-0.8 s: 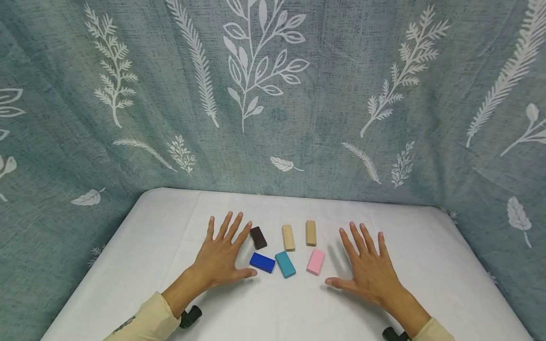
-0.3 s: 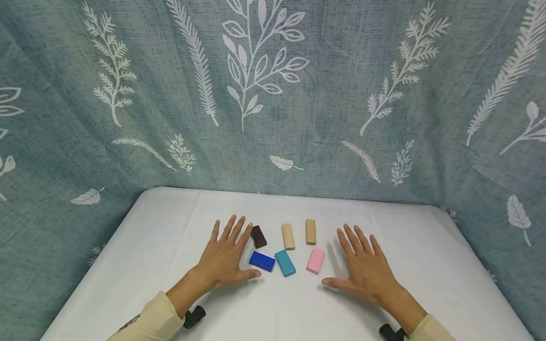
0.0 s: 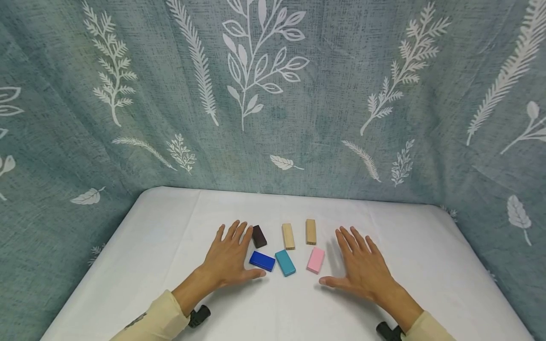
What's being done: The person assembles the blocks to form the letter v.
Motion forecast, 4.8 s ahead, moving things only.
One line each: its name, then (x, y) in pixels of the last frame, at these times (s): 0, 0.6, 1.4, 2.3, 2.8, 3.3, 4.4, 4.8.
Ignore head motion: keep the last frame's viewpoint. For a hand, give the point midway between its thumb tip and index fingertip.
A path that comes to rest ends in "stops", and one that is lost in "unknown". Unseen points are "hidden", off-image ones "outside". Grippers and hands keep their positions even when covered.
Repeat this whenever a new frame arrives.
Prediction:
left hand: (265, 246) (266, 249) (270, 254) stops
right hand: (333, 252) (329, 253) (327, 255) (326, 256) stops

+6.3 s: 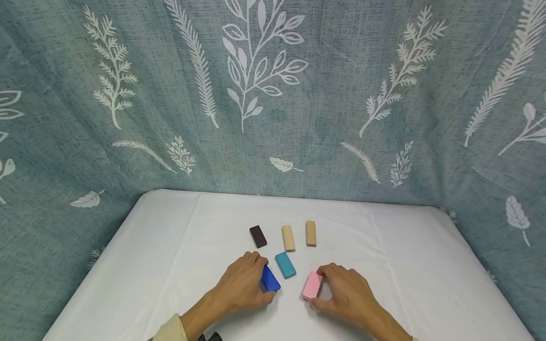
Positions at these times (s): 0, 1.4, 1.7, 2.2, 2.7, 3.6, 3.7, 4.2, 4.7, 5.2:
dark blue block: (270, 279) (272, 285) (272, 286) (270, 285) (270, 285) (270, 284) (270, 284) (268, 285) (270, 286) (274, 294)
pink block: (312, 286) (306, 302) (304, 306) (303, 313) stops
left hand: (276, 274) (278, 279) (277, 279) (277, 279) (276, 279) (275, 278) (275, 279) (275, 279) (276, 279) (282, 287)
right hand: (318, 283) (312, 301) (310, 305) (310, 311) (309, 315) (306, 312) stops

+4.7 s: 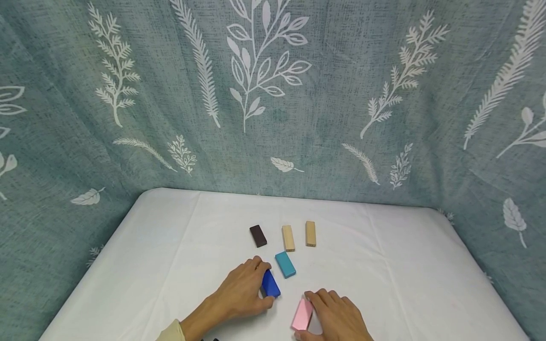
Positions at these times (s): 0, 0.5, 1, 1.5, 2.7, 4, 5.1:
dark blue block: (270, 285) (274, 293) (278, 300) (283, 310) (281, 317) (283, 317) (281, 310)
left hand: (277, 279) (282, 287) (286, 294) (290, 303) (288, 311) (290, 312) (297, 311)
right hand: (306, 310) (306, 310) (304, 311) (303, 311) (303, 312) (302, 311) (321, 278)

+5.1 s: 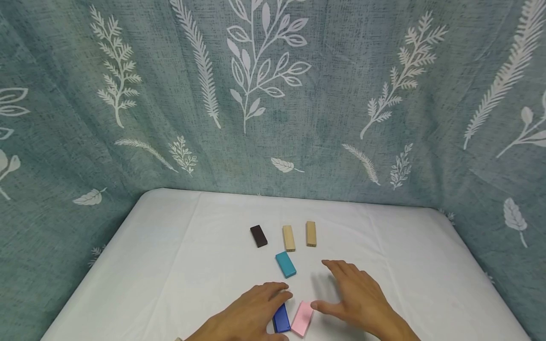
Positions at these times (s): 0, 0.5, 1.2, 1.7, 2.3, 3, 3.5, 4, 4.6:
left hand: (297, 311) (301, 320) (307, 330) unknown
right hand: (321, 278) (326, 266) (326, 255) (325, 248) (324, 243) (321, 236) (320, 232) (318, 230) (316, 231)

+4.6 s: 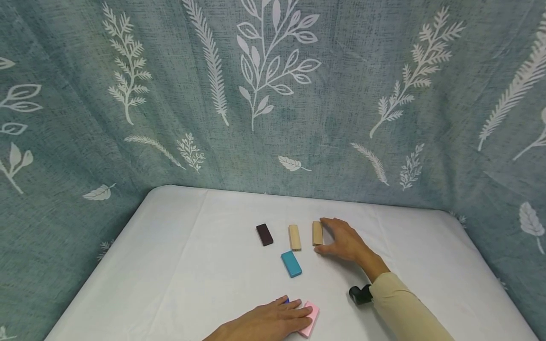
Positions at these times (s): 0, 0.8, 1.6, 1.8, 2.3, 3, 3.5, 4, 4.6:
tan wooden block: (317, 233) (317, 233) (322, 236) (323, 238) (324, 245) (322, 262) (321, 271) (321, 279) (321, 283)
right hand: (322, 231) (321, 229) (326, 233) (326, 235) (327, 242) (325, 259) (324, 267) (323, 276) (323, 280)

